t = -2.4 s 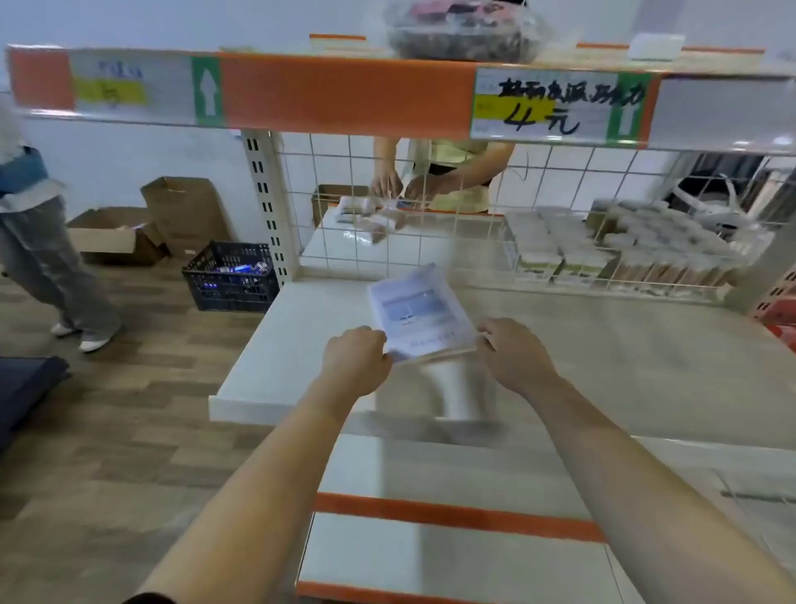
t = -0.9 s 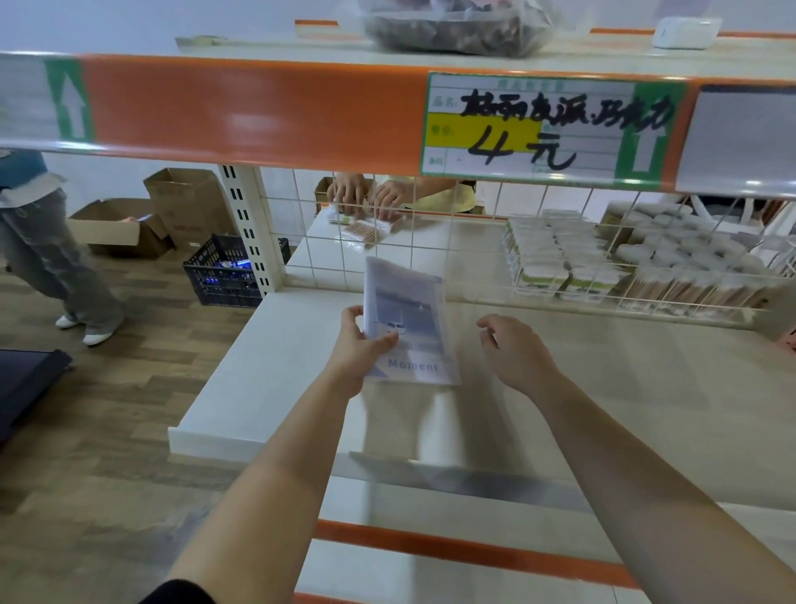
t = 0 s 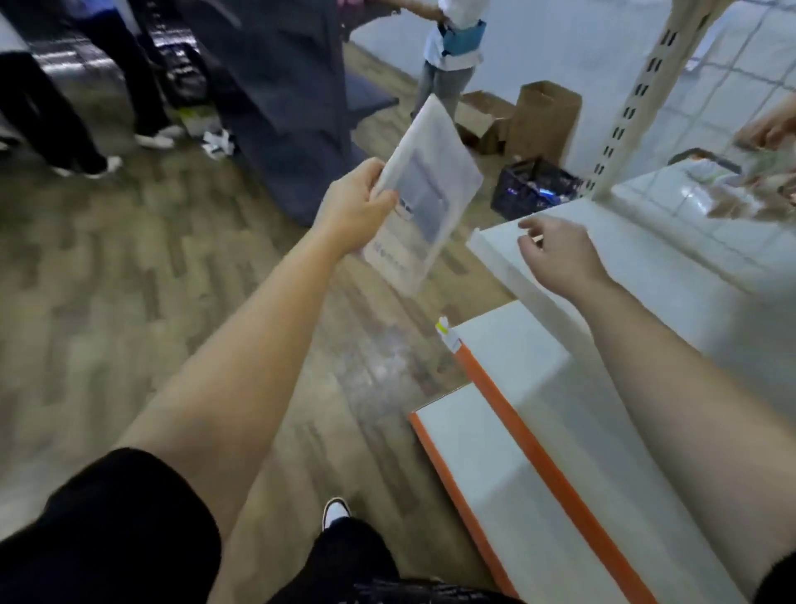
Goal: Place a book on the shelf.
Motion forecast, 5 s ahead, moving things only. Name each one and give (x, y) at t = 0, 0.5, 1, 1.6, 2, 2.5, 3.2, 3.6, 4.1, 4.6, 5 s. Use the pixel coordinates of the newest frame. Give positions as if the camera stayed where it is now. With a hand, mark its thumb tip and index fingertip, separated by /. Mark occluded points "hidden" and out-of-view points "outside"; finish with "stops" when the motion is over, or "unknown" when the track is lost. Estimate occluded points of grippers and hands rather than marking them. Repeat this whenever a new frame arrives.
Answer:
small blue Moment notebook: (423, 197) (121, 301) (65, 266) (71, 138) (27, 95) (40, 59) (95, 7) outside outside outside outside
left hand: (389, 192)/(389, 192) (108, 293)/(116, 286) (49, 260)/(58, 256) (60, 139)/(63, 138) (18, 95)/(19, 96) (41, 63)/(41, 65) (100, 15)/(101, 16) outside outside outside outside
right hand: (525, 236)/(521, 224) (253, 252)/(255, 242) (191, 231)/(196, 228) (168, 127)/(169, 124) (121, 90)/(123, 91) (126, 70)/(130, 71) (161, 25)/(164, 27) (175, 4)/(179, 5) outside outside outside

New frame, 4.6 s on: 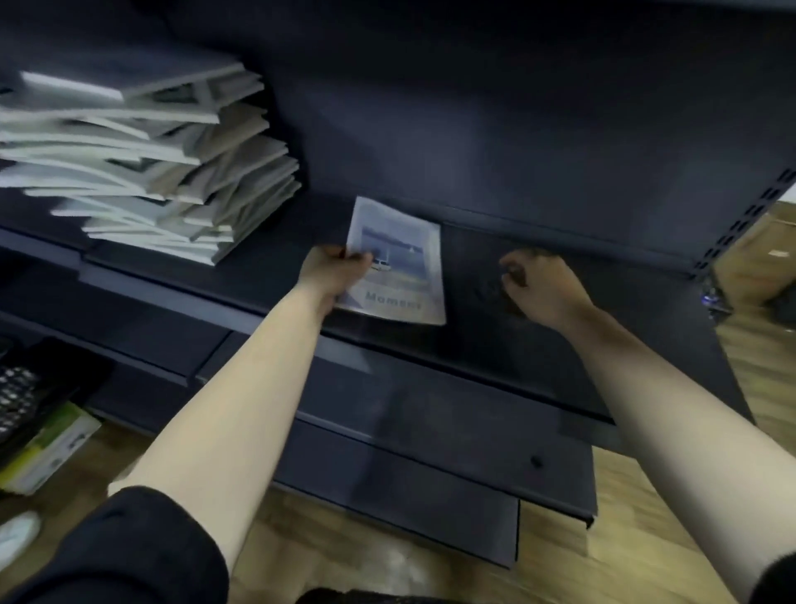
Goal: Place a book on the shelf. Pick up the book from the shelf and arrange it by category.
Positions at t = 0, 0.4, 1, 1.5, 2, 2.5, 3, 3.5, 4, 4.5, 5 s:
small blue Moment notebook: (394, 263) (384, 237) (384, 234) (383, 235) (365, 235) stops
small blue landscape notebook: (134, 68) (134, 68) (134, 68) (134, 68) (134, 68) (134, 68) (134, 68) (105, 57) (114, 64) (154, 72) (173, 72)
left hand: (373, 259)/(368, 265) (375, 237)/(356, 241) (373, 232)/(351, 235) (373, 233)/(349, 235) (369, 233)/(346, 220) (291, 198)/(292, 194) (134, 73)/(143, 61) (15, 49)/(26, 36) (13, 55)/(27, 43) (6, 50)/(26, 42) (24, 38)/(44, 18)
right hand: (505, 277)/(501, 264) (485, 274)/(488, 260) (488, 286)/(485, 275) (490, 290)/(486, 277) (490, 290)/(486, 278) (413, 246)/(409, 230) (263, 135)/(262, 119) (126, 67)/(146, 97) (106, 72)/(148, 108) (154, 68)/(166, 78) (188, 68)/(184, 71)

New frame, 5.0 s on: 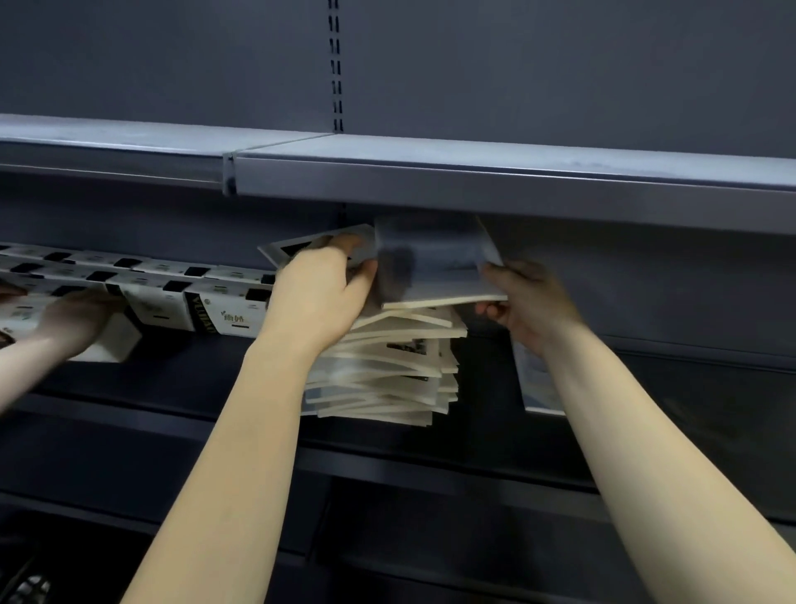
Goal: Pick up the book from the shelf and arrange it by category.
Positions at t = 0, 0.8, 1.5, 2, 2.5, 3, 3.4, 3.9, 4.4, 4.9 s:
small blue landscape notebook: (435, 262) (675, 378) (609, 388) (572, 374) (554, 372) stops
left hand: (370, 258)/(364, 236) (582, 406)/(568, 386) (528, 415)/(511, 386) (525, 414)/(510, 391) (524, 414)/(510, 392) (523, 415)/(509, 394) (523, 416)/(508, 394) (524, 417)/(509, 395) (580, 386)/(570, 358) (450, 287)/(447, 258)
right hand: (480, 264)/(477, 266) (743, 390)/(732, 396) (651, 419)/(653, 405) (607, 423)/(620, 401) (604, 417)/(603, 397) (609, 418)/(608, 397) (607, 416)/(610, 401) (608, 415)/(609, 401) (606, 351)/(600, 345) (496, 269)/(483, 272)

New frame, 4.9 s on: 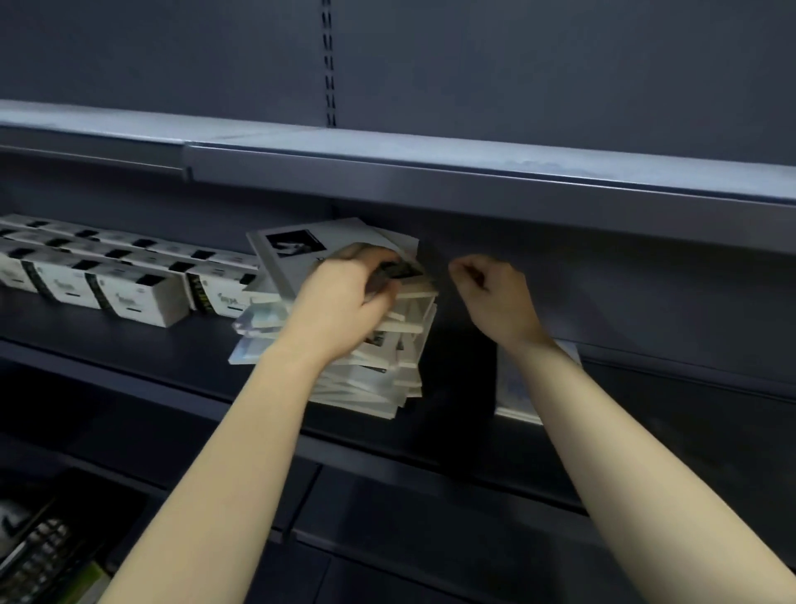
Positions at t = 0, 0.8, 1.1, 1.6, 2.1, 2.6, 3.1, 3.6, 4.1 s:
white Time Memory notebook: (330, 253) (345, 268) (356, 263) (510, 298) (689, 416) (717, 444) (701, 435) stops
left hand: (396, 281)/(399, 252) (281, 257)/(285, 240) (296, 256)/(298, 240) (468, 285)/(462, 260) (590, 421)/(580, 398) (599, 448)/(591, 411) (598, 449)/(585, 405) stops
right hand: (456, 267)/(446, 269) (405, 277)/(413, 279) (423, 269)/(425, 265) (580, 321)/(577, 316) (773, 455)/(760, 448) outside (783, 493)/outside (742, 507)/(795, 514) (741, 502)/(791, 508)

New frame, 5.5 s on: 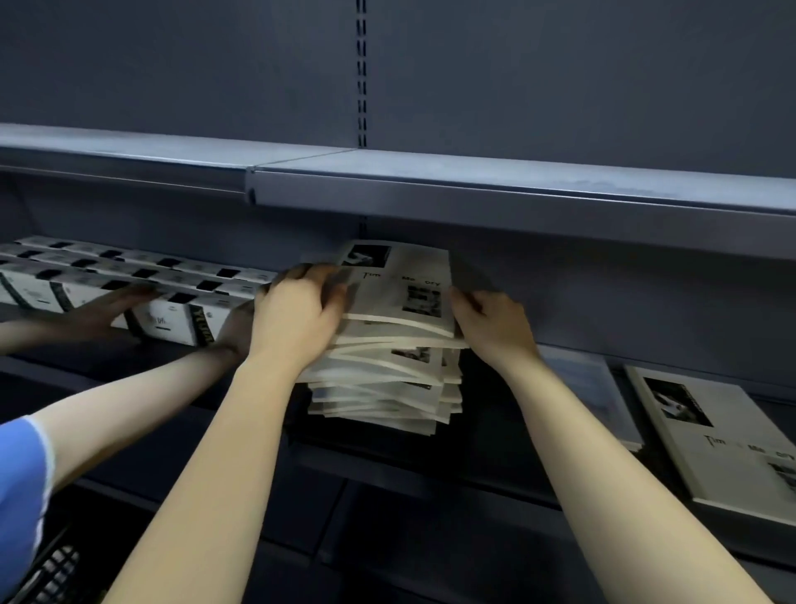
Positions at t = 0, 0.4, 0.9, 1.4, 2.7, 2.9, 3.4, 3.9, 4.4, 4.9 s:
white Time Memory notebook: (392, 284) (398, 290) (411, 286) (443, 279) (702, 440) (693, 438) stops
left hand: (339, 284)/(335, 269) (325, 281)/(329, 270) (330, 286)/(330, 272) (372, 282)/(370, 263) (614, 446)/(605, 412) (616, 446)/(605, 412) (617, 446)/(602, 414) stops
right hand: (450, 286)/(457, 324) (414, 300)/(433, 318) (444, 304)/(466, 313) (501, 303)/(506, 299) outside outside outside outside outside outside

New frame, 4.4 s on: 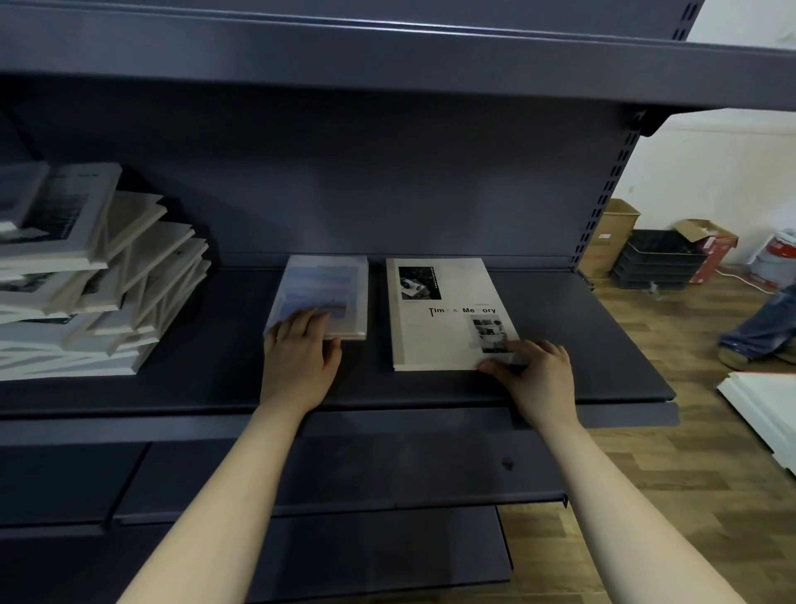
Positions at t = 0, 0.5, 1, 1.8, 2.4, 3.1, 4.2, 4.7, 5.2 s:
small purple cloud notebook: (15, 194) (15, 194) (15, 194) (15, 194) (59, 212) (104, 215) (349, 286) (338, 295) (336, 295)
left hand: (333, 340)/(324, 313) (334, 341)/(325, 314) (291, 318)/(281, 282) outside outside outside (255, 313)/(252, 277) (257, 331)/(251, 302) (254, 331)/(248, 303)
right hand: (483, 367)/(506, 346) (483, 368)/(507, 355) (446, 310)/(443, 305) (3, 181)/(21, 210) outside/(20, 229) (33, 197)/(52, 213) (358, 301)/(352, 295) (358, 306)/(358, 319) (348, 305)/(352, 299)

